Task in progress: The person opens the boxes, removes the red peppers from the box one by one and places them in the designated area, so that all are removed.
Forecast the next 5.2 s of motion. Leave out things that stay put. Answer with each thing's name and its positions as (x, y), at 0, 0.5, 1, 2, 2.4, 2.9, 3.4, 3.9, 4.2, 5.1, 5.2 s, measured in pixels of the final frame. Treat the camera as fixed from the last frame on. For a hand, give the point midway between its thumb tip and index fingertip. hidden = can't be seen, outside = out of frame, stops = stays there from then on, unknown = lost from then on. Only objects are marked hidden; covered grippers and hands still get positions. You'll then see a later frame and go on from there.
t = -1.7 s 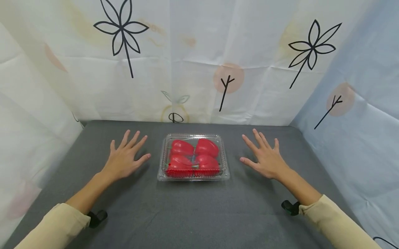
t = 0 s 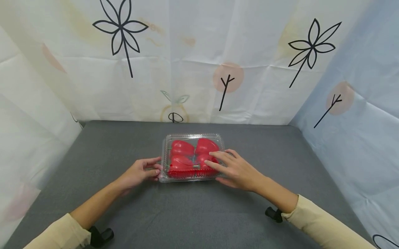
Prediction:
clear plastic clamshell box: (194, 158) (197, 158) (197, 158) (200, 157) stops
left hand: (159, 166) (162, 168) (163, 168) (166, 167) stops
right hand: (211, 174) (201, 176) (194, 181) (186, 180) (184, 180) (185, 181) (186, 178) (186, 177) (187, 177) (213, 161) (215, 160)

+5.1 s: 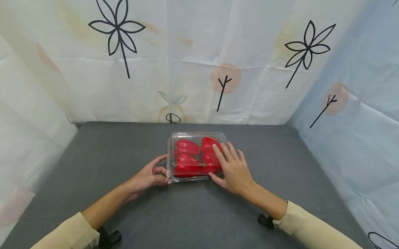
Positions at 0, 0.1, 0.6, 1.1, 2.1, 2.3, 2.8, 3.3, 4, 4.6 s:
right hand: (211, 162) (213, 161) (217, 161) (219, 162) (218, 165) (219, 165) (221, 166) (220, 164) (230, 148) (239, 129)

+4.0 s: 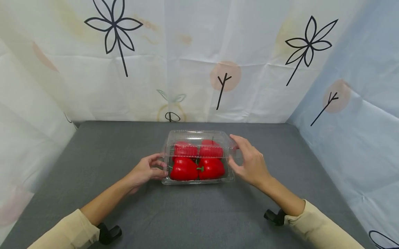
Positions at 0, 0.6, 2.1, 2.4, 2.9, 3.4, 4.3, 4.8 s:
clear plastic clamshell box: (198, 158) (198, 157) (199, 165) stops
left hand: (165, 164) (165, 165) (165, 178) stops
right hand: (230, 147) (238, 128) (227, 135) (223, 141) (221, 145) (222, 153) (217, 175) (215, 179)

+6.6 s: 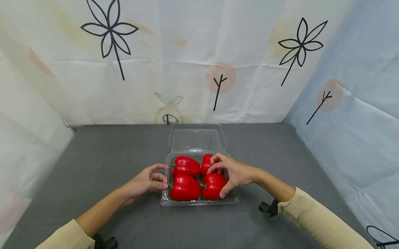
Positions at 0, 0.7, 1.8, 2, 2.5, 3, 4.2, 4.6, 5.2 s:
red bell pepper: (214, 187) (215, 184) (241, 139) (246, 137) (260, 136) (261, 139) stops
right hand: (212, 185) (213, 180) (242, 136) (249, 133) (261, 131) (263, 134) (260, 130) (239, 136) (211, 163)

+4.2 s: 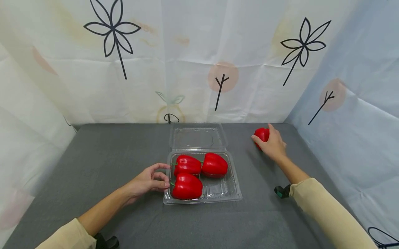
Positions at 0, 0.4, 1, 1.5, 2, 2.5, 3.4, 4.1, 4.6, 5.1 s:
red bell pepper: (214, 165) (214, 165) (214, 165) (214, 166) (214, 166) (213, 166) (214, 166) (219, 169) (227, 160) (240, 141)
right hand: (262, 130) (241, 136) (212, 162) (211, 164) (210, 165) (210, 165) (210, 165) (216, 168) (226, 158) (240, 140)

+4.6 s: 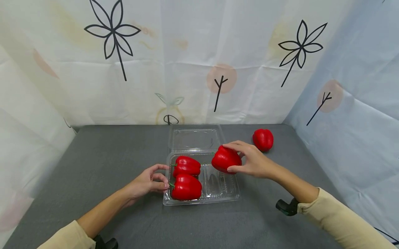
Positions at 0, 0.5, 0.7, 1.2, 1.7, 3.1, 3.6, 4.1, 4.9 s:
red bell pepper: (226, 160) (239, 142) (243, 140) stops
right hand: (225, 158) (239, 140) (242, 138) (244, 136) (246, 136) (240, 137) (214, 150) (193, 179) (186, 185)

